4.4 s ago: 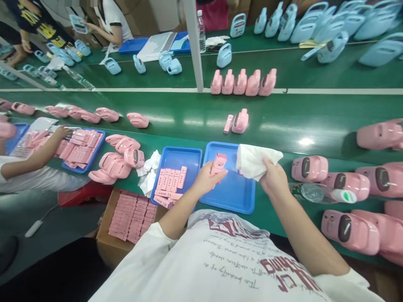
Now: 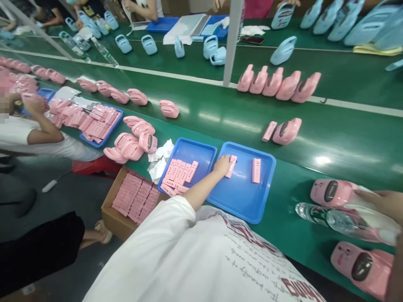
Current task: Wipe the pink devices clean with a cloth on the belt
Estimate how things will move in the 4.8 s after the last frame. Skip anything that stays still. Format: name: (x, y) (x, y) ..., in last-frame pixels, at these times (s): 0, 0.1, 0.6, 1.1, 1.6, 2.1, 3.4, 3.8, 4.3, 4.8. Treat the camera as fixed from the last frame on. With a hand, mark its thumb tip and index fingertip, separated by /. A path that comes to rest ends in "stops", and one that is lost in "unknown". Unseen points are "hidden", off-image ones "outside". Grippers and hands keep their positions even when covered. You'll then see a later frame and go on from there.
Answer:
white cloth: (373, 211) (365, 208) (322, 191) (270, 170) (282, 194) (281, 193) (354, 244) (344, 293) (339, 287) (334, 291)
small pink rectangular microphone: (192, 171) (192, 171) (195, 160) (241, 181) (259, 193) (262, 193) (283, 204) (276, 208) hidden hidden
left hand: (231, 160)/(229, 158) (225, 163)/(224, 159) (200, 161)/(196, 156) (242, 162)/(246, 172) (284, 198)/(271, 188) (284, 195)/(271, 188) (277, 213)/(281, 205) (278, 212)/(271, 206) (278, 214)/(272, 211) unknown

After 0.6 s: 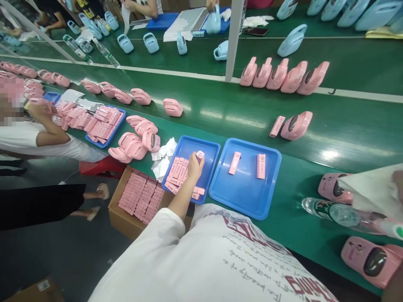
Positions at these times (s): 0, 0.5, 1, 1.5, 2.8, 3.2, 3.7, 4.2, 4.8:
white cloth: (332, 186) (277, 165) (290, 189) (288, 188) (367, 241) (356, 291) (351, 285) (345, 289) (353, 239)
small pink rectangular microphone: (199, 158) (246, 177) (265, 189) (268, 189) (290, 200) (283, 205) hidden hidden (315, 225)
left hand: (203, 159)/(200, 153) (247, 157)/(252, 167) (292, 193)/(278, 184) (291, 190)/(278, 183) (284, 210)/(288, 201) (285, 209)/(277, 203) (285, 211)/(278, 207) unknown

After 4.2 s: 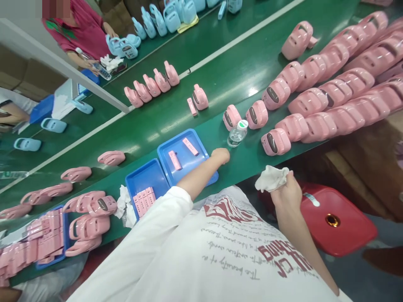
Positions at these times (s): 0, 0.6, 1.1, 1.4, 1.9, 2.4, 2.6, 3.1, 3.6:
white cloth: (271, 178) (227, 154) (175, 187) (222, 170) (261, 173) (264, 170) (260, 171) (230, 153) (171, 174)
small pink rectangular microphone: hidden (190, 170) (185, 168) (182, 166) (202, 160) (214, 156) (217, 155) (189, 162) (171, 152)
right hand: (292, 169)/(283, 171) (233, 150)/(230, 144) (185, 203)/(169, 198) (232, 170)/(223, 165) (273, 169)/(268, 166) (274, 166)/(269, 165) (271, 166)/(266, 165) (244, 146)/(236, 142) (181, 201)/(168, 190)

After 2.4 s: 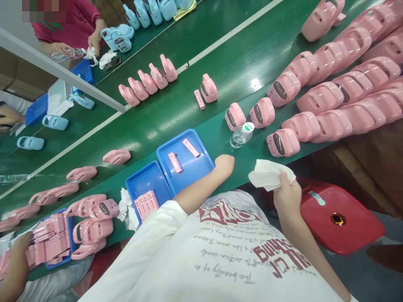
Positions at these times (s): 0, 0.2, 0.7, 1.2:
white cloth: (269, 174) (265, 176) (234, 161) (170, 188)
small pink rectangular microphone: (215, 159) (219, 157) (190, 173) (169, 164)
left hand: (228, 164)/(227, 163) (223, 159)/(218, 157) (186, 177)/(194, 170) (163, 175)/(180, 176)
right hand: (282, 172)/(275, 169) (278, 172)/(272, 169) (250, 155)/(240, 148) (182, 217)/(167, 205)

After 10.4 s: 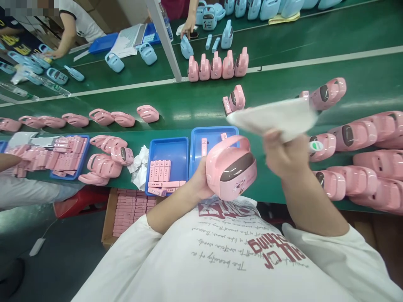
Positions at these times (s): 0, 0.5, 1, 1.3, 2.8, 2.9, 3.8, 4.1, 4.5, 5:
white cloth: (274, 118) (226, 154) (234, 171) (253, 137) hidden (280, 142) (274, 137) (284, 163) (273, 196) (263, 203)
pink speaker with handle: (231, 168) (220, 160) (225, 157) (229, 154) (231, 148) (233, 149) (236, 147) (240, 155) (236, 163) (234, 167)
left hand: (222, 149)/(238, 155) (215, 144)/(232, 148) unknown
right hand: (274, 129)/(249, 124) (224, 164)/(209, 154) (226, 185)/(217, 180) (249, 139)/(227, 142) unknown

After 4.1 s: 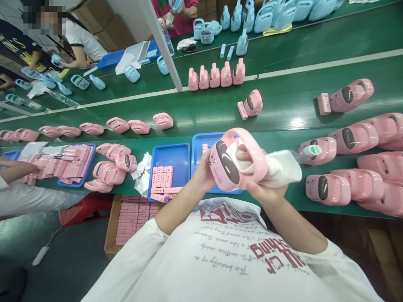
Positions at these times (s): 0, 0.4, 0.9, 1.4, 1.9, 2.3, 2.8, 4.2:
white cloth: (277, 168) (270, 200) (261, 207) (271, 187) (262, 201) (264, 200) (260, 187) (263, 208)
pink speaker with handle: (237, 160) (234, 169) (233, 172) (235, 203) (230, 208) (231, 205) (233, 195) (234, 207)
left hand: (212, 147)/(228, 148) (217, 149)/(237, 152) (219, 152)/(242, 163) (236, 186)/(242, 191) (230, 191)/(238, 192) (228, 188)/(237, 190) (225, 183)/(234, 186) (224, 213)/(232, 187)
right hand: (242, 180)/(240, 163) (227, 198)/(231, 189) (230, 205)/(232, 192) (264, 198)/(251, 186) (242, 212)/(236, 189) (243, 208)/(238, 191) (245, 193)/(240, 179) (243, 214)/(236, 189)

